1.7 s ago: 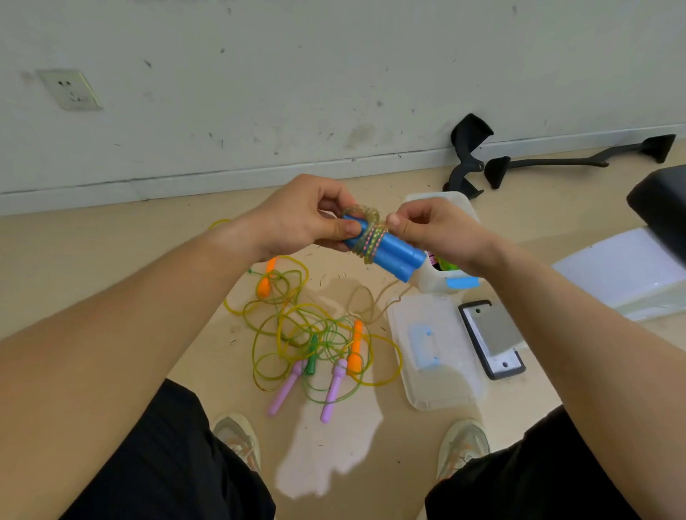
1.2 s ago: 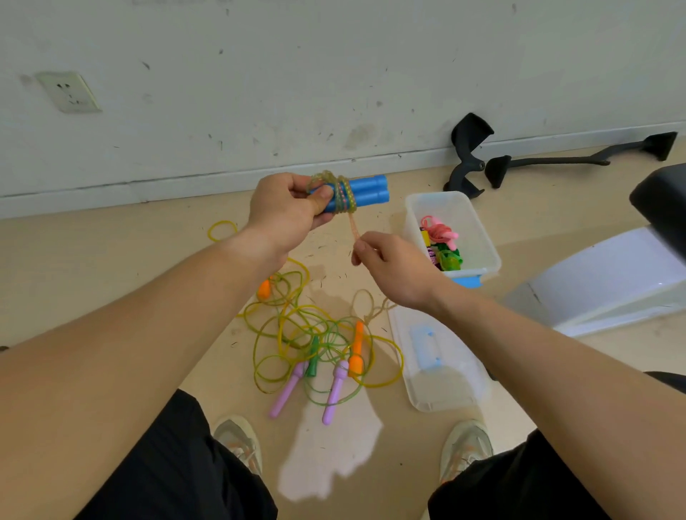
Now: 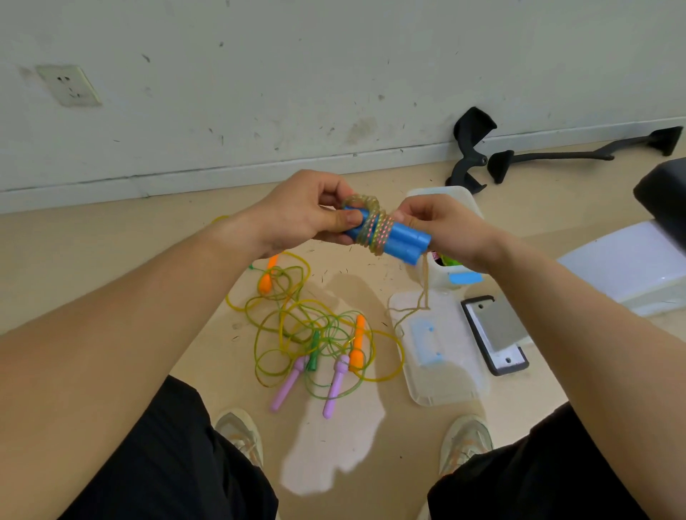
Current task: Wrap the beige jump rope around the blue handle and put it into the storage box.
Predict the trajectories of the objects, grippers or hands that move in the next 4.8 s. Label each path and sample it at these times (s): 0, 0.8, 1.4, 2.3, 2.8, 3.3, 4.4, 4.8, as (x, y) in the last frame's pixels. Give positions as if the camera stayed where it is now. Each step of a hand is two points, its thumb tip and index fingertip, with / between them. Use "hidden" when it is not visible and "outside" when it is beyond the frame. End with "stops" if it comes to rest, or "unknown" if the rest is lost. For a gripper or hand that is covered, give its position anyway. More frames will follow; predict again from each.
beige jump rope with blue handles: (378, 231) (348, 219) (378, 263) (346, 211) (346, 222) (378, 258) (364, 236) (373, 243)
left hand: (356, 220)/(353, 213) (333, 208)/(326, 204) (362, 247)/(361, 240) (328, 201)/(320, 202) (330, 212)/(323, 211) (359, 245)/(356, 236) (348, 223)/(342, 216) (352, 229)/(346, 223)
right hand: (395, 222)/(399, 236) (346, 252)/(357, 261) (382, 230)/(395, 233) (351, 242)/(372, 265) (353, 247)/(382, 265) (389, 238)/(405, 239) (370, 231)/(382, 229) (394, 227)/(394, 236)

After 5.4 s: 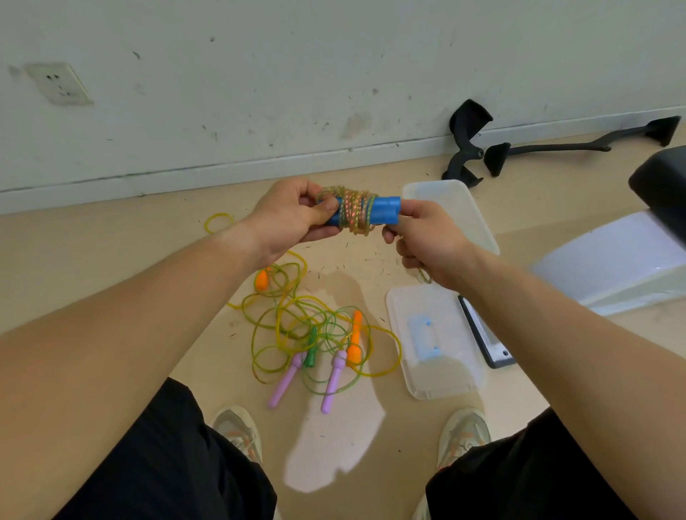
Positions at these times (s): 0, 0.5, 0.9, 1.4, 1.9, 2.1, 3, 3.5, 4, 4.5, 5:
beige jump rope with blue handles: (357, 210) (355, 219) (359, 248) (337, 265) (344, 265) (345, 265) (344, 267) (342, 259) (348, 253) (350, 262) (348, 249)
left hand: (333, 204)/(330, 203) (333, 206)/(326, 202) (364, 235)/(356, 225) (358, 255)/(355, 254) (366, 249)/(371, 250) (372, 257)/(369, 248) (365, 250)/(359, 242) (352, 239)/(356, 257) (359, 282)/(352, 265) (374, 288)/(356, 266) (366, 236)/(353, 224)
right hand: (390, 221)/(372, 220) (385, 206)/(384, 242) (370, 240)/(383, 273) (366, 253)/(368, 268) (377, 243)/(372, 250) (379, 244)/(372, 248) (378, 243)/(369, 245) (381, 249)/(372, 249) (381, 266)/(372, 264) (371, 252)/(359, 255) (372, 252)/(370, 258)

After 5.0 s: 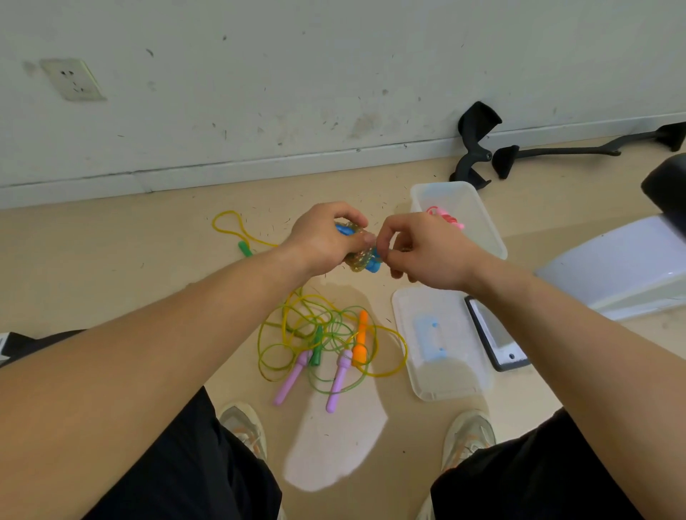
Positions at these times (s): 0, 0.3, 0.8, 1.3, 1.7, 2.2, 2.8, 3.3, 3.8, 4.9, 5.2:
beige jump rope with blue handles: (360, 248) (359, 248) (371, 248) (369, 250) (370, 253) (369, 256) (366, 261) (360, 259) (365, 262) (383, 271) (379, 272)
left hand: (378, 235)/(365, 223) (380, 250)/(362, 235) (389, 253)/(365, 225) (358, 234)/(361, 238) (357, 254)/(355, 252) (362, 252)/(371, 257) (360, 248)/(366, 259) (356, 250)/(358, 255) (353, 254)/(361, 254) (359, 260)/(371, 244) (366, 250)/(372, 241)
right hand: (384, 251)/(382, 257) (381, 261)/(368, 266) (382, 228)/(391, 256) (376, 248)/(392, 250) (376, 248)/(383, 245) (391, 249)/(367, 224) (386, 255)/(361, 229) (368, 246)/(366, 236) (372, 248)/(368, 246) (377, 243)/(382, 248) (385, 240)/(381, 249)

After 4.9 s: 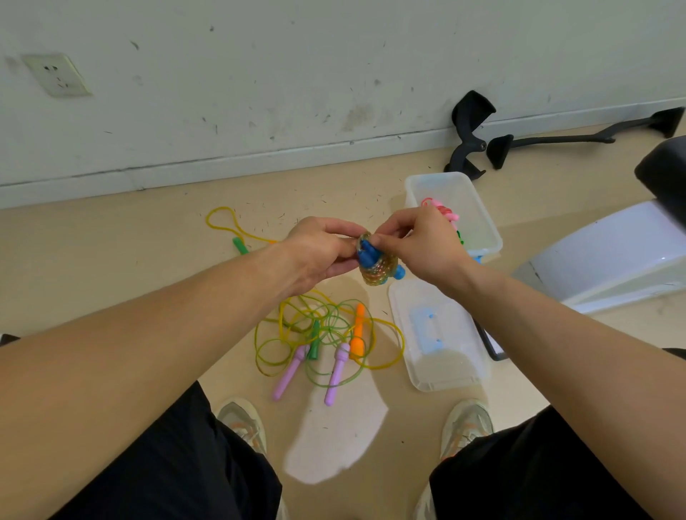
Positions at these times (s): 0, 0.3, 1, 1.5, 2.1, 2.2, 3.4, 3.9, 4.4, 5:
beige jump rope with blue handles: (376, 263) (373, 264) (366, 267) (371, 269) (368, 249) (368, 251) (382, 277) (388, 287) (392, 268) (406, 230)
left hand: (353, 252)/(364, 236) (359, 242)/(364, 233) (370, 235)/(364, 233) (376, 237)/(377, 236) (352, 207)/(358, 210) (351, 209)/(356, 212) (372, 242)/(366, 239) (373, 251)/(365, 247) (371, 230)/(370, 234) (381, 199)/(393, 198)
right hand: (369, 235)/(375, 240) (378, 231)/(374, 241) (381, 235)/(374, 243) (383, 245)/(382, 249) (357, 242)/(360, 218) (357, 237)/(361, 221) (373, 248)/(381, 241) (374, 266)/(386, 252) (375, 261)/(389, 237) (406, 240)/(423, 216)

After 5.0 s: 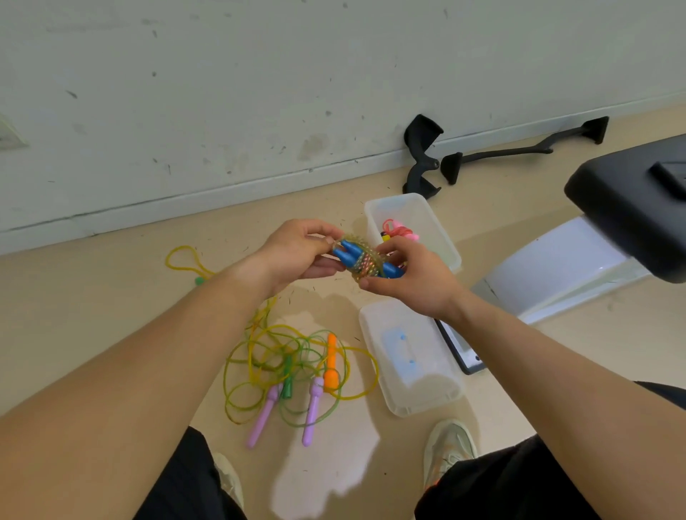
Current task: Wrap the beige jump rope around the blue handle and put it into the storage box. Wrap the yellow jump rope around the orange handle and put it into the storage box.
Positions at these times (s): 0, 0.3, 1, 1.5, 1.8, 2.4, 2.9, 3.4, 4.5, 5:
beige jump rope with blue handles: (364, 262) (388, 261) (401, 247) (398, 264) (398, 255) (399, 260) (399, 260) (399, 260) hidden hidden
yellow jump rope with orange handles: (278, 341) (278, 341) (278, 341) (278, 341) (278, 341) (278, 341) (278, 341) (328, 363) (301, 255) (291, 225)
left hand: (331, 241)/(343, 239) (363, 252)/(364, 242) (387, 232)/(399, 227) (384, 237)/(393, 234) (355, 259)/(360, 253) (314, 377)/(315, 380) (335, 360)/(324, 360) (339, 367)/(334, 369) (307, 241)/(290, 232) (274, 192)/(268, 198)
right hand: (358, 280)/(374, 253) (380, 271)/(403, 257) (394, 247)/(409, 247) (401, 264)/(411, 265) (398, 260)/(406, 261) (351, 359)/(346, 356) (344, 353)/(343, 352) (349, 359)/(337, 357) (333, 294)/(320, 293) (318, 292)/(319, 304)

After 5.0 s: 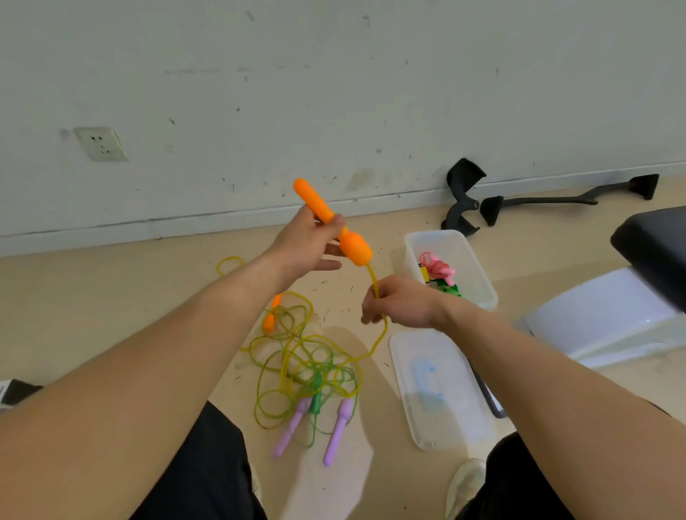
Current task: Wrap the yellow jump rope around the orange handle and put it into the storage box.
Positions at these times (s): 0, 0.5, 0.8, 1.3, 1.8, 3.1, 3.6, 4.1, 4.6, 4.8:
yellow jump rope with orange handles: (349, 244) (337, 279) (343, 280) (333, 250) (333, 280) (339, 282) (343, 272) (332, 307) (321, 318) (313, 320)
left hand: (342, 215)/(335, 219) (367, 284)/(358, 283) (368, 279)/(360, 292) (361, 237)/(353, 248) (356, 294)/(359, 279) (350, 312)/(357, 291) (372, 273)/(373, 270) (333, 305)/(335, 299) (334, 305)/(337, 303) (323, 303)/(325, 302)
right hand: (366, 307)/(365, 319) (365, 262)/(373, 261) (374, 252)/(378, 254) (350, 351)/(356, 365) (356, 261)/(359, 258) (363, 241)/(372, 261) (380, 297)/(365, 288) (398, 361)/(376, 359) (333, 403)/(339, 401) (339, 382)/(352, 373)

